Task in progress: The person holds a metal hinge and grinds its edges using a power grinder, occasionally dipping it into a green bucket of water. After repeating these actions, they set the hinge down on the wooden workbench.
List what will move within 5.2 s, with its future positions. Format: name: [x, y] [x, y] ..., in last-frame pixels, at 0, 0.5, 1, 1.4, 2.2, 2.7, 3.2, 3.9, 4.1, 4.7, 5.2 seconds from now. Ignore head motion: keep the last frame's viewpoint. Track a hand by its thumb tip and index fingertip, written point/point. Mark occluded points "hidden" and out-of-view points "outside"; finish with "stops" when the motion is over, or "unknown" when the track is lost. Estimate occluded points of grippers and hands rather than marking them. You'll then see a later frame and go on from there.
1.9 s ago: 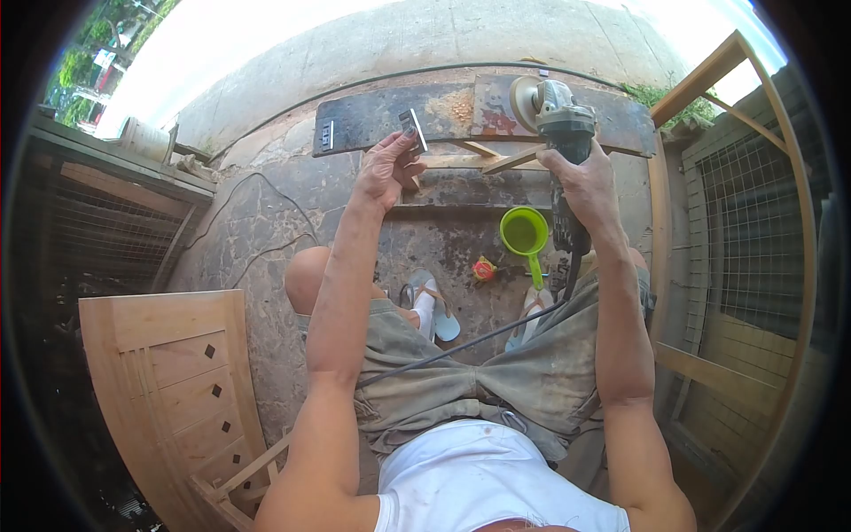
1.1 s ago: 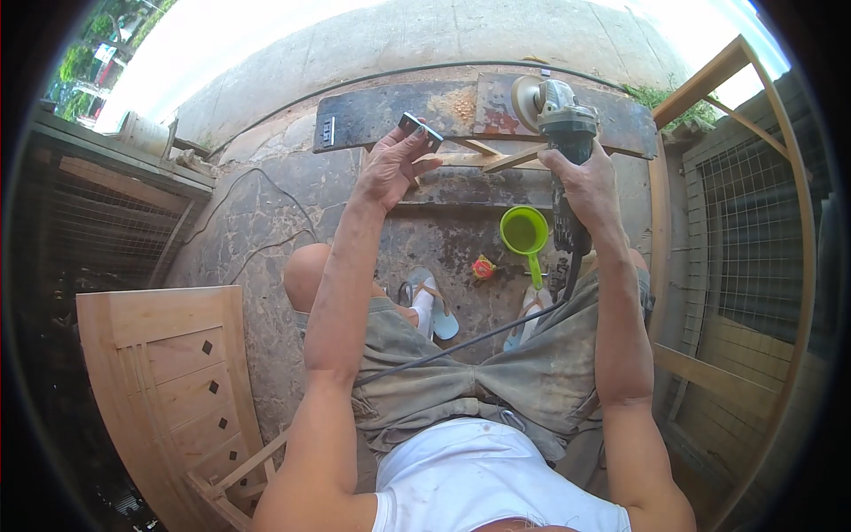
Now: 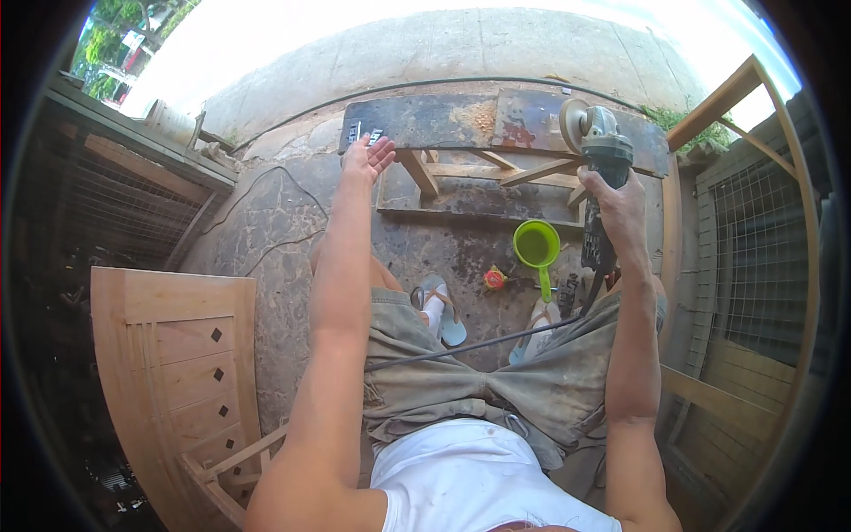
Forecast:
metal hinge: hidden hidden hidden hidden [545, 237] hidden hidden [543, 162] [513, 122] [505, 112] [510, 118]
teal angle grinder: [608, 170] [682, 222] [708, 260] [703, 258] [699, 232] [684, 218] [678, 212] [658, 196] [636, 183] [614, 163] [601, 161]
left hand: [365, 137]/[374, 139] [405, 141]/[402, 148] [557, 290]/[554, 286] [563, 289]/[564, 282] [546, 238]/[544, 232] [533, 251]/[532, 254] [538, 249]/[535, 252] [540, 166]/[541, 159] [509, 127]/[512, 119] [507, 118]/[514, 115] [511, 120]/[513, 116]
right hand: [586, 174]/[595, 172] [673, 212]/[670, 216] [715, 243]/[704, 247] [714, 238]/[705, 245] [704, 218]/[692, 229] [687, 202]/[681, 212] [677, 196]/[672, 209] [648, 181]/[647, 182] [619, 172]/[628, 168] [593, 160]/[602, 158] [583, 170]/[603, 163]

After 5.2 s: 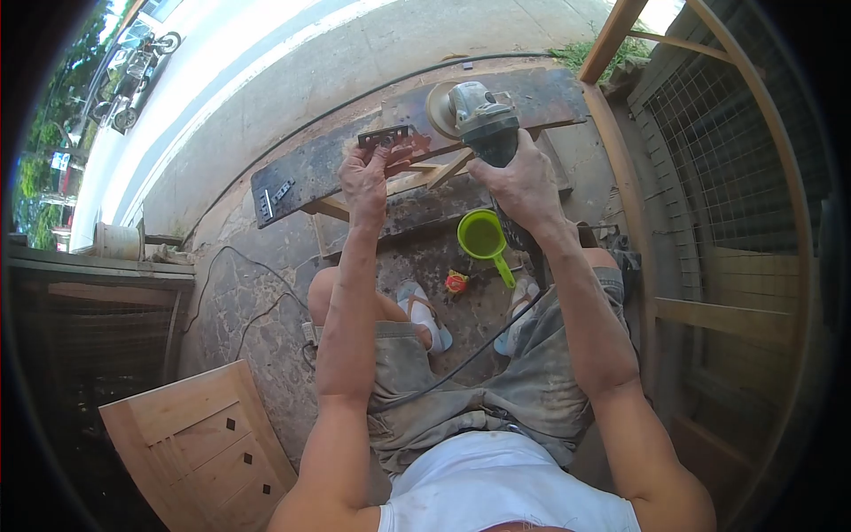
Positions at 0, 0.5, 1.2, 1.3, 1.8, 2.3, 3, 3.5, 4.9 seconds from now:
teal angle grinder: [495, 142] [469, 155] [468, 155] stops
left hand: [386, 139]/[389, 133] [390, 143]/[390, 137] [391, 146]/[392, 138] [392, 146]/[394, 138] [397, 146]/[399, 138] [398, 146]/[402, 139] [405, 146]/[409, 140] [406, 147]/[410, 144] [410, 149]/[416, 142]
right hand: [476, 162]/[500, 142] [453, 182]/[482, 154] [452, 181]/[480, 157] [452, 182]/[482, 156] [453, 182]/[483, 156] [452, 182]/[481, 158] [451, 183]/[479, 157] stops

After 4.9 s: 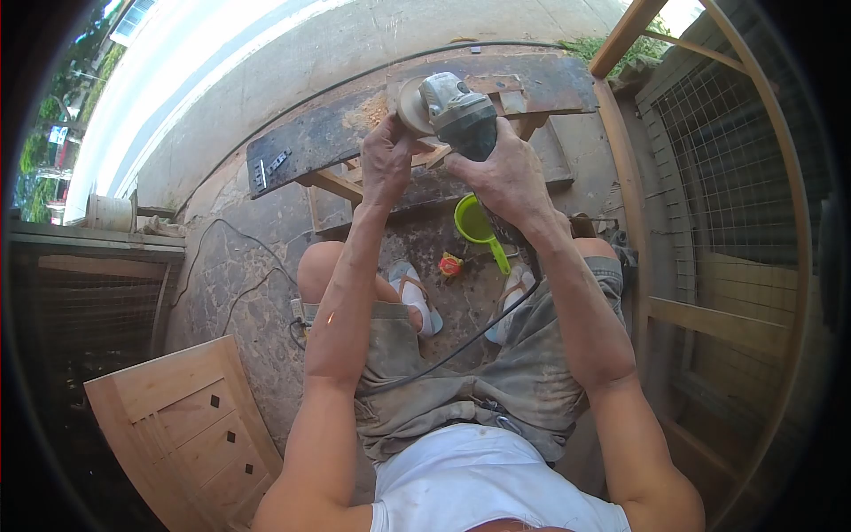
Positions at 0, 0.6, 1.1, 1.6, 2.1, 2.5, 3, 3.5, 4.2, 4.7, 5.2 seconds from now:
metal hinge: [395, 120] [392, 114] [392, 113] [381, 107] [390, 109] [390, 111] [393, 112] [395, 112] [395, 112] [400, 114] [402, 116]
teal angle grinder: [469, 130] [474, 132] [478, 132] [495, 125] [482, 127] stops
left hand: [414, 122]/[421, 115] [404, 116]/[405, 109] [400, 114]/[401, 106] [385, 110]/[387, 105] [395, 113]/[396, 107] [395, 113]/[397, 107] [399, 115]/[402, 107] [397, 114]/[399, 107] [399, 114]/[402, 107] [406, 118]/[408, 110] [409, 120]/[413, 111]
right hand: [451, 159]/[483, 134] [459, 159]/[488, 136] [462, 160]/[492, 137] [476, 148]/[508, 130] [467, 155]/[499, 132] [467, 155]/[496, 136] [466, 156]/[496, 136] [467, 155]/[500, 136] [468, 155]/[503, 130] [466, 154]/[496, 135] [466, 156]/[498, 136]

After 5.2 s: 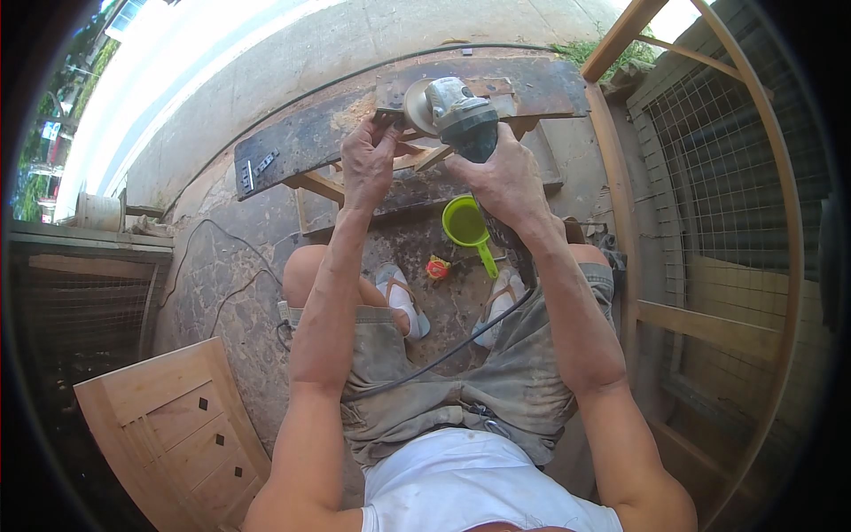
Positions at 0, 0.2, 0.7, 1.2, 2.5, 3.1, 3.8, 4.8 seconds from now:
left hand: [398, 123]/[402, 114] [398, 123]/[402, 115] [403, 123]/[407, 116] [407, 124]/[410, 116] [398, 120]/[398, 112] [381, 115]/[383, 109] [385, 117]/[387, 109] [393, 118]/[396, 111]

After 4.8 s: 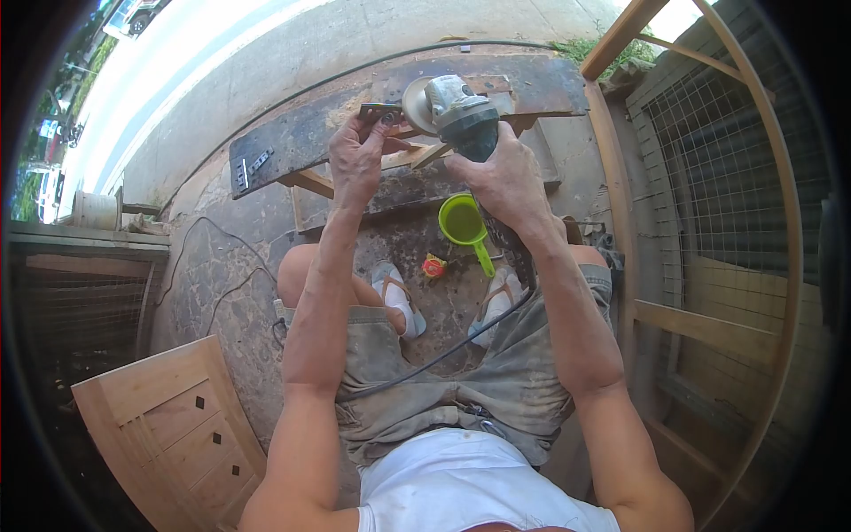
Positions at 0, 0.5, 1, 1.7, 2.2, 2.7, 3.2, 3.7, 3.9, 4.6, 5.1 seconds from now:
metal hinge: [382, 113] [387, 116] [389, 117] [388, 120] [390, 120] [389, 120] [384, 119] [382, 115] [370, 111] [447, 190] [475, 222]
teal angle grinder: [471, 130] [468, 131] [468, 133] [464, 133] [466, 133] [464, 132] [466, 134] [468, 134] [477, 133] [558, 120] [546, 117]
left hand: [388, 117]/[391, 109] [394, 121]/[398, 113] [401, 122]/[405, 114] [407, 124]/[410, 119] [409, 125]/[411, 117] [408, 124]/[411, 118] [397, 122]/[403, 115] [387, 118]/[390, 110] [372, 114]/[373, 107] [473, 220]/[470, 224] [471, 228]/[470, 228]
right hand: [453, 158]/[486, 140] [451, 160]/[481, 141] [451, 163]/[481, 141] [447, 163]/[479, 140] [449, 162]/[481, 141] [446, 162]/[479, 140] [449, 162]/[483, 142] [453, 161]/[485, 144] [463, 155]/[496, 140] [548, 105]/[553, 116] [526, 100]/[534, 106]

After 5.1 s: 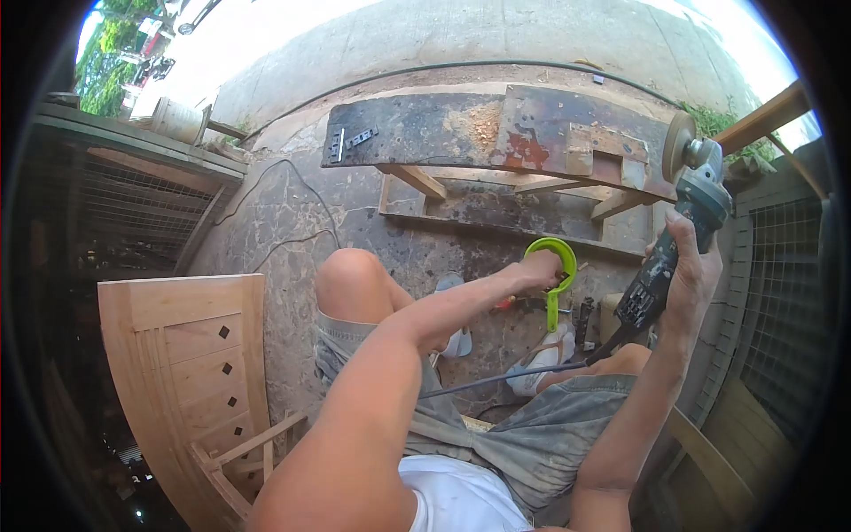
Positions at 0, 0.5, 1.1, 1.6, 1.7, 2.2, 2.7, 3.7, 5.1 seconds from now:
metal hinge: [560, 275] [454, 118] [477, 119] [498, 130] [499, 130] [504, 132] [509, 139] [516, 141] [515, 147]
teal angle grinder: [682, 233] [651, 226] [618, 206] [602, 205] stops
left hand: [554, 281]/[552, 279] [457, 129]/[461, 114] [482, 126]/[491, 116] [510, 141]/[512, 131] [510, 140]/[511, 129] [514, 145]/[519, 132] [527, 152]/[528, 139] [530, 154]/[537, 147] [532, 162]/[541, 153]
right hand: [673, 208]/[674, 211] [624, 220]/[635, 207] [584, 222]/[617, 202] [577, 227]/[609, 210] [574, 229]/[609, 211] [573, 234]/[612, 211] [574, 233]/[613, 209] [572, 236]/[611, 212] [569, 237]/[605, 215]

